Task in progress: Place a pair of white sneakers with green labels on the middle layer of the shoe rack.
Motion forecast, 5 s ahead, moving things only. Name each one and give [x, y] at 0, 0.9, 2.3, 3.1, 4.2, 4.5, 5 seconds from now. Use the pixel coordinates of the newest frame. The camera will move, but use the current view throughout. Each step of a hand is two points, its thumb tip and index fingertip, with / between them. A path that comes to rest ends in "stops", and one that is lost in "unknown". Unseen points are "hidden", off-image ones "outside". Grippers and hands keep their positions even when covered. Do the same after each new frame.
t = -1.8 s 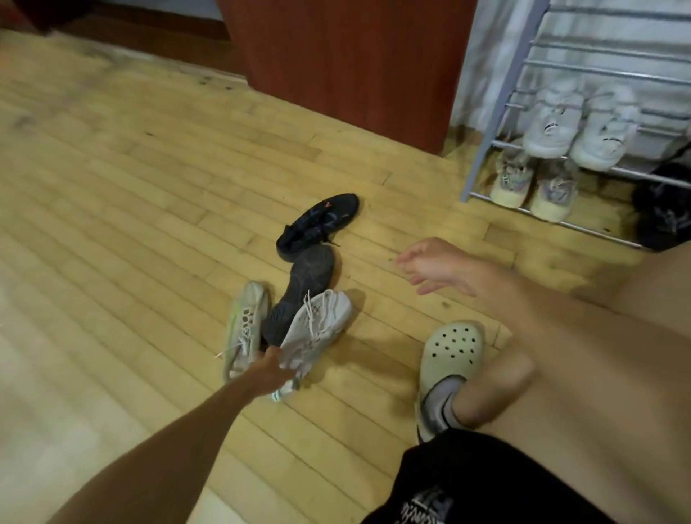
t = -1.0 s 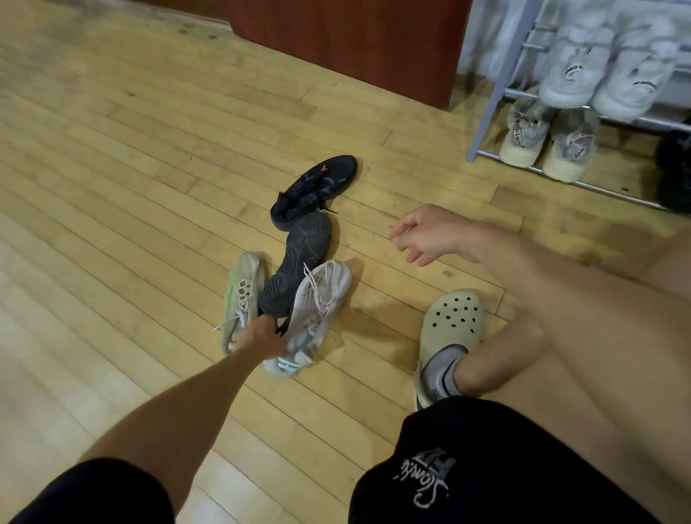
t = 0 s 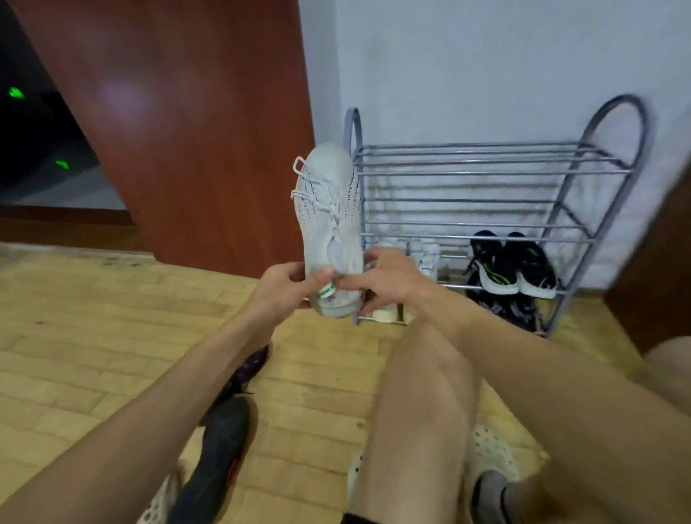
white sneaker with green label: [329, 229] [614, 324] [621, 464] [604, 431] [495, 226] [495, 226] [502, 218]
white sneaker with green label: hidden outside outside outside [563, 218] [548, 216] [547, 221]
left hand: [332, 266]/[332, 273] [684, 396]/[649, 378] [656, 505]/[647, 495] [653, 462]/[638, 467] [510, 223]/[509, 218] [504, 217]/[503, 213] [539, 220]/[534, 223]
right hand: [332, 286]/[347, 271] outside outside outside [573, 227]/[580, 230] [560, 217]/[561, 225] [593, 256]/[591, 255]

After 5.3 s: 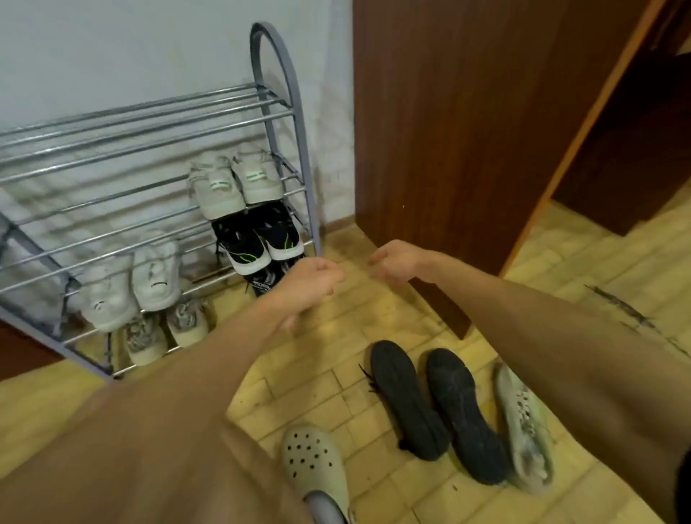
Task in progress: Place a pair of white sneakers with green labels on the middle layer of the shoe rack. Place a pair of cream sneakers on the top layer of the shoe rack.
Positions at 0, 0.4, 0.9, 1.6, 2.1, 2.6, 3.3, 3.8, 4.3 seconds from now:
cream sneaker: [525, 426] [525, 426] [531, 420] [533, 430] [427, 331] [134, 201] outside outside outside
left hand: [347, 271]/[350, 277] [414, 386]/[420, 385] [452, 460]/[449, 451] [432, 451]/[430, 445] [412, 370]/[398, 369] [161, 291]/[147, 269] outside outside outside
right hand: [370, 273]/[369, 261] [429, 381]/[432, 379] [520, 443]/[550, 442] [507, 459]/[535, 465] [427, 370]/[437, 354] [162, 283]/[184, 268] outside outside outside

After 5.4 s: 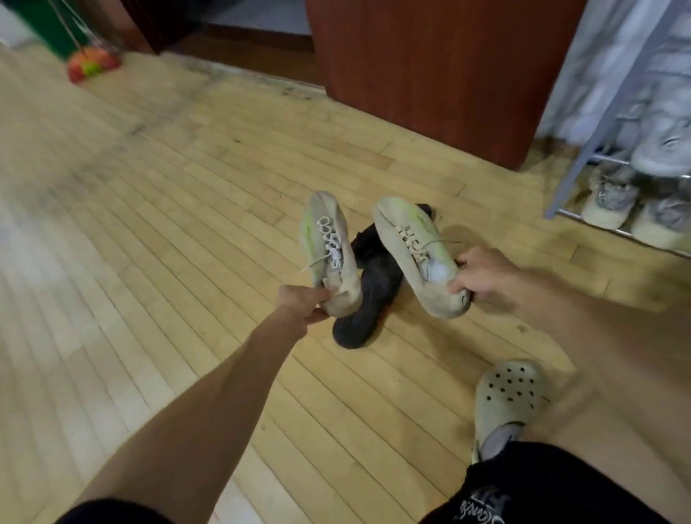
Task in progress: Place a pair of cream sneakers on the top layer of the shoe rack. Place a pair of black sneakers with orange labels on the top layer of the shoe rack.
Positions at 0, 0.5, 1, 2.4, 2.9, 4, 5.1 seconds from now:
cream sneaker: [421, 256] outside outside outside stops
cream sneaker: [331, 252] [602, 156] outside outside stops
black sneaker with orange labels: [369, 240] [369, 240] [369, 240] [369, 240] [369, 240] [394, 237] outside
left hand: [337, 291]/[326, 297] [584, 204]/[561, 206] outside [670, 78]/[678, 78] [390, 223]/[393, 221] [380, 252]/[364, 253] outside
right hand: [447, 291]/[450, 282] outside outside outside [474, 226]/[471, 221] [464, 258]/[461, 259] outside

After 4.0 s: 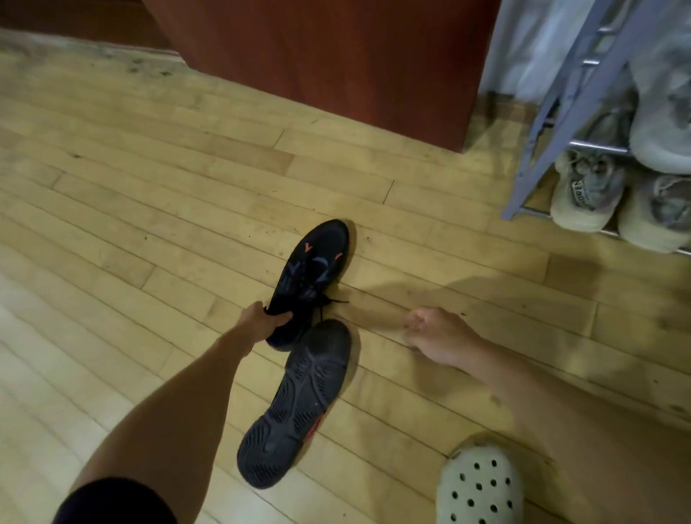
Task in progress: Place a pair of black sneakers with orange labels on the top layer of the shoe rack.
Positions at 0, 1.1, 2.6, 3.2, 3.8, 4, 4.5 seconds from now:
black sneaker with orange labels: [308, 281] hidden outside outside outside outside outside

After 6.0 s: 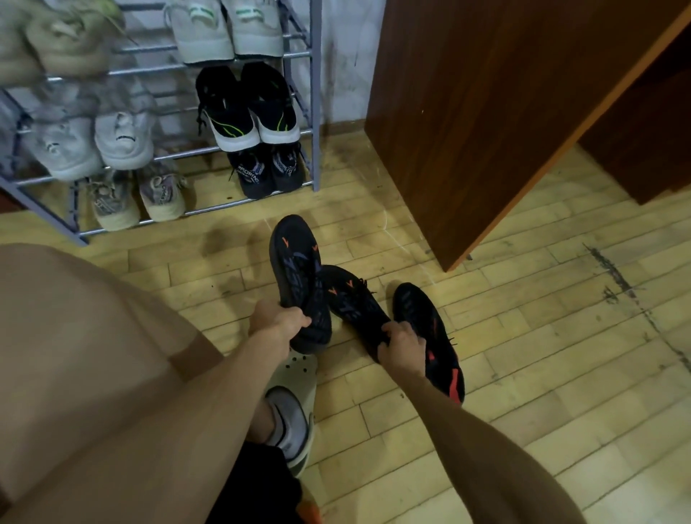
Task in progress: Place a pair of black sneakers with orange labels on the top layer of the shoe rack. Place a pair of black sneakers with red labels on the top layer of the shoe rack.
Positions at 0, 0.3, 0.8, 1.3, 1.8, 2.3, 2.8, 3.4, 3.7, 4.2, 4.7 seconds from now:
black sneaker with orange labels: [299, 282] [292, 289] [302, 288] [326, 247] [207, 8] outside outside outside outside stops
black sneaker with orange labels: [356, 309] [354, 312] [355, 320] [385, 276] [305, 24] outside outside outside stops
left hand: [311, 320]/[296, 308] [304, 320]/[287, 316] [313, 312]/[300, 310] [333, 288]/[322, 280] [188, 57]/[179, 36] outside outside outside outside [401, 282]/[404, 286] [419, 342]/[416, 337]
right hand: [384, 343]/[385, 325] [385, 344]/[396, 325] [379, 359]/[385, 351] [397, 311]/[402, 307] [342, 107]/[342, 92] outside outside outside [354, 41]/[355, 28] [440, 301]/[439, 281] [424, 364]/[455, 342]

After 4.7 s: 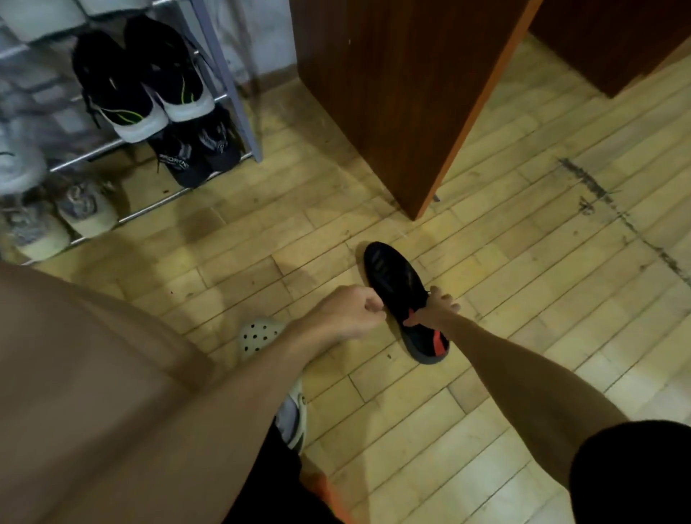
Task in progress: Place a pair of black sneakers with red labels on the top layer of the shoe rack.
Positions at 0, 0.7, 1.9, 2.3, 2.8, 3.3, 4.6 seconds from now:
black sneaker with red labels: [404, 301] [374, 283] hidden outside outside outside outside
left hand: [386, 311]/[384, 305] [355, 299]/[342, 293] outside outside outside outside outside
right hand: [404, 322]/[433, 292] [373, 313]/[381, 301] outside outside outside outside outside

